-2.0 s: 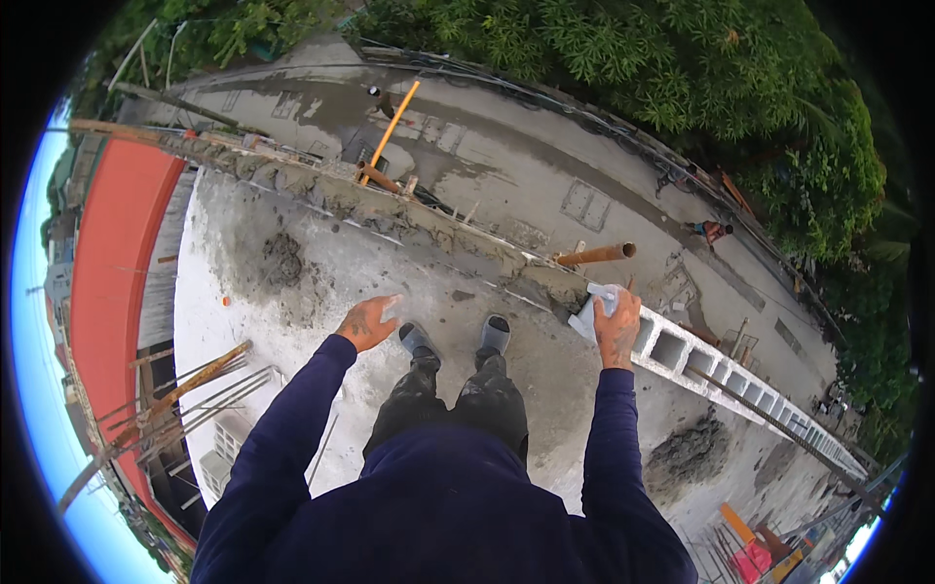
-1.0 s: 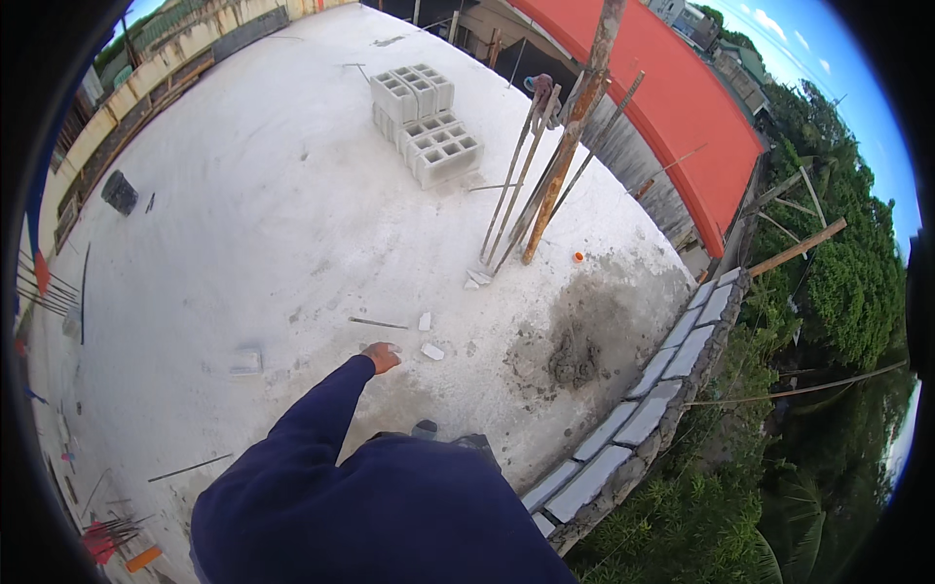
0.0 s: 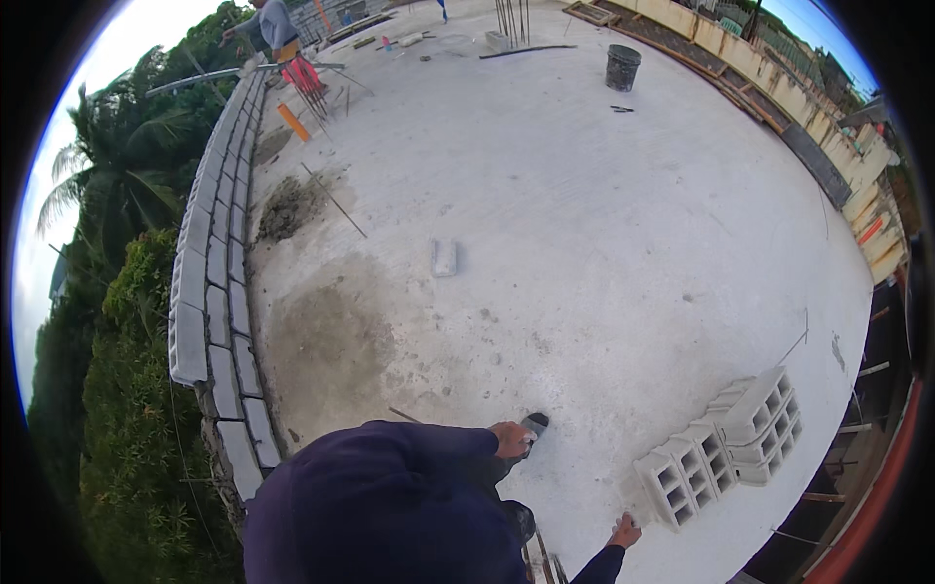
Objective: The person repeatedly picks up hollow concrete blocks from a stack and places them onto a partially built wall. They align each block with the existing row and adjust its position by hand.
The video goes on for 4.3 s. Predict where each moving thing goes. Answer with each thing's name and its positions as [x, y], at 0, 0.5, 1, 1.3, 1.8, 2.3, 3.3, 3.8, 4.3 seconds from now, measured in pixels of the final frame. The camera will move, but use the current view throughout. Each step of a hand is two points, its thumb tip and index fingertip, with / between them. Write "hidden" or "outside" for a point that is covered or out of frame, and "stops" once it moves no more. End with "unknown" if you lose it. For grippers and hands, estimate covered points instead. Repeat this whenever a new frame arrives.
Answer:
gray three-cell hollow concrete block: [666, 488] [666, 488] [668, 490] [653, 493] [638, 500] [640, 519] [458, 235] [270, 290] [196, 398]
left hand: [525, 448]/[533, 437] [525, 458]/[526, 439] [525, 451]/[530, 434] [533, 451]/[541, 436] [530, 442]/[537, 418] [439, 362]/[423, 345] [331, 483]/[334, 491] [269, 369]/[270, 388] [241, 450]/[246, 452]
right hand: [627, 514]/[626, 515] [639, 492]/[645, 502] [644, 468]/[648, 476] [610, 484]/[616, 491] [607, 490]/[603, 503] [653, 526]/[657, 532] [498, 240]/[499, 227] [297, 259]/[294, 255] [183, 352]/[181, 350]

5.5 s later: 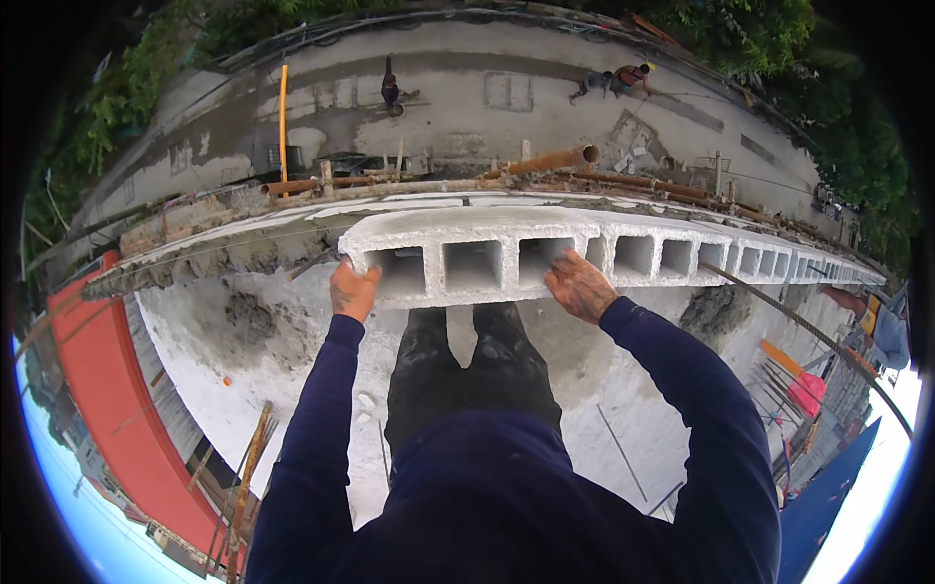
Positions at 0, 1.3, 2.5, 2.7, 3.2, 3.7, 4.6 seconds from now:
right hand: [558, 286]/[559, 282] [492, 254]/[516, 255] [491, 252]/[515, 258] [491, 251]/[516, 255] [487, 249]/[512, 254] [553, 257]/[584, 244] [555, 253]/[584, 242]

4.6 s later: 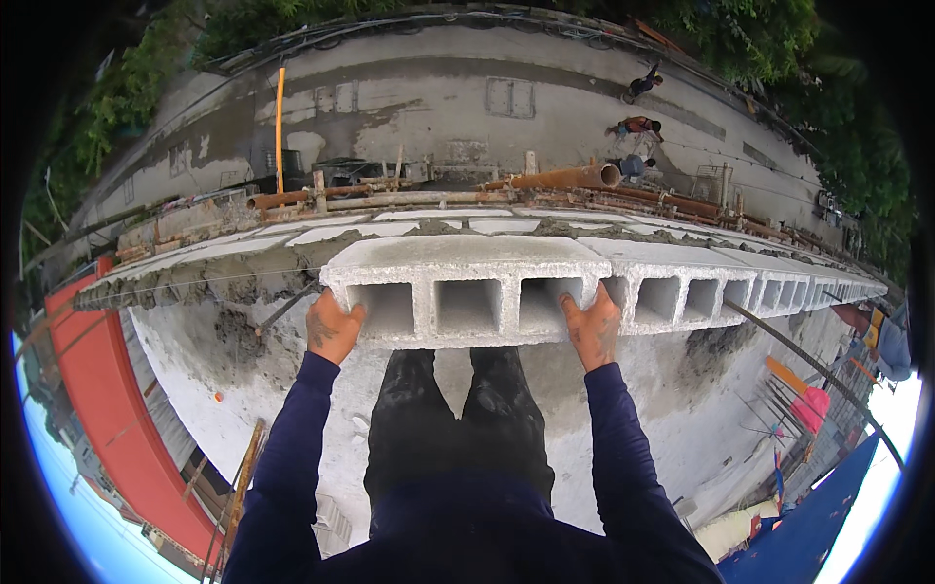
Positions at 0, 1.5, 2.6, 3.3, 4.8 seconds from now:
left hand: [358, 306]/[343, 293] [370, 306]/[351, 294] [359, 306]/[348, 288] [358, 309]/[346, 291] [376, 285]/[351, 279]
right hand: [567, 298]/[599, 284] [574, 288]/[602, 284] [563, 293]/[586, 292] [566, 292]/[591, 293] [566, 274]/[595, 269]

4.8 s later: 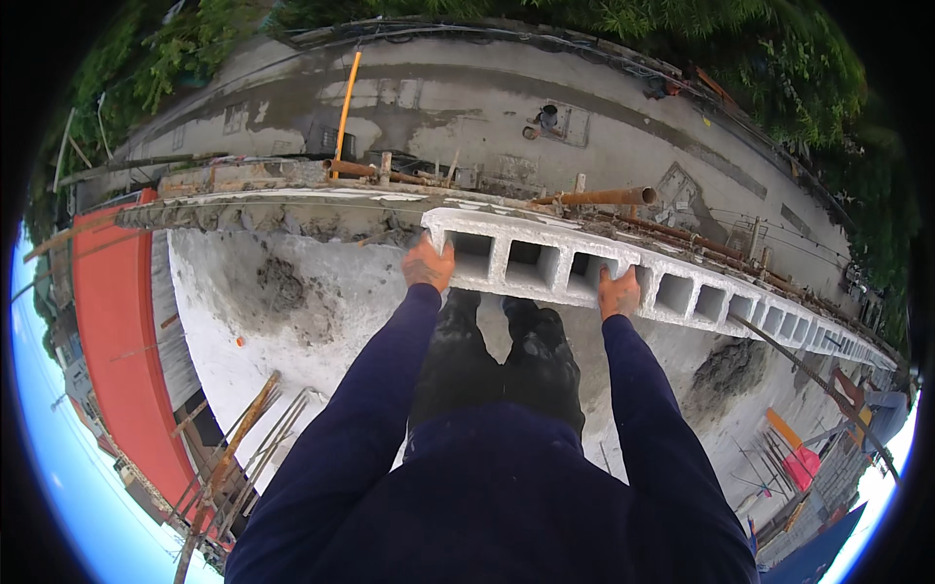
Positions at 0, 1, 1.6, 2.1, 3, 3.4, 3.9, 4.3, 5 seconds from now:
right hand: [603, 268]/[627, 270] [602, 269]/[624, 272] [611, 261]/[643, 259] [613, 261]/[614, 271] [628, 293]/[627, 317] [625, 283]/[619, 302] [625, 276]/[620, 297] [629, 273]/[626, 295] [559, 275]/[562, 293]

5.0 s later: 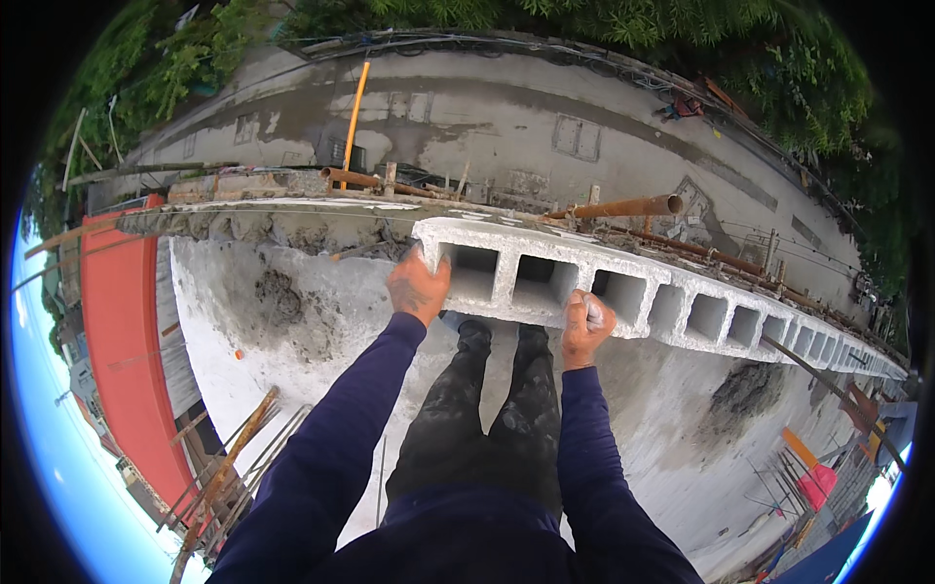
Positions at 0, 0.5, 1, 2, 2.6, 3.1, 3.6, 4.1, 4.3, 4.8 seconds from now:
left hand: [446, 259]/[421, 248] [456, 257]/[425, 242] [405, 397]/[391, 390] [294, 321]/[299, 317] [309, 276]/[318, 276] [417, 223]/[425, 171] [442, 255]/[441, 216] [440, 255]/[440, 222] [440, 254]/[438, 222] [442, 231]/[439, 196]
right hand: [576, 297]/[579, 318] [651, 302]/[664, 309] [634, 291]/[667, 288] [593, 411]/[606, 430] [516, 426]/[534, 443] [520, 331]/[552, 333] [497, 279]/[529, 281] [501, 276]/[528, 276] [502, 275]/[528, 276] [510, 270]/[532, 275]

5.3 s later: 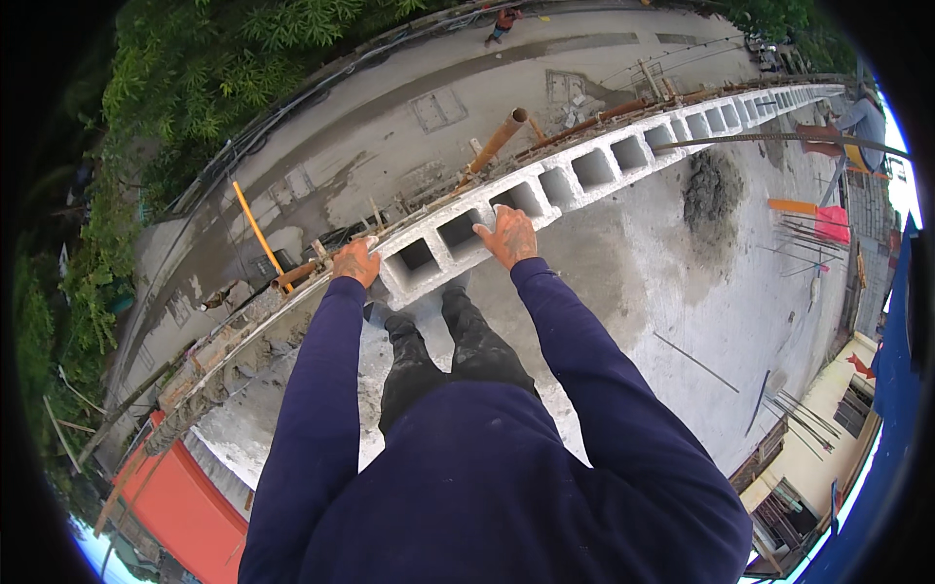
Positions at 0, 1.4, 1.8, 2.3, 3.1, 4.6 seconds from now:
gray three-cell hollow concrete block: [460, 234] [466, 240] [463, 235] [463, 233] [460, 236] [395, 263]
left hand: [375, 254]/[368, 239] [403, 268]/[381, 280] [402, 268]/[382, 276] [401, 266]/[387, 276] [391, 269]/[374, 279] [543, 427]/[552, 422]
right hand: [477, 227]/[499, 217] [481, 222]/[502, 216] [481, 218]/[502, 212] [497, 194]/[514, 203] [452, 217]/[469, 233] [423, 287]/[421, 276]

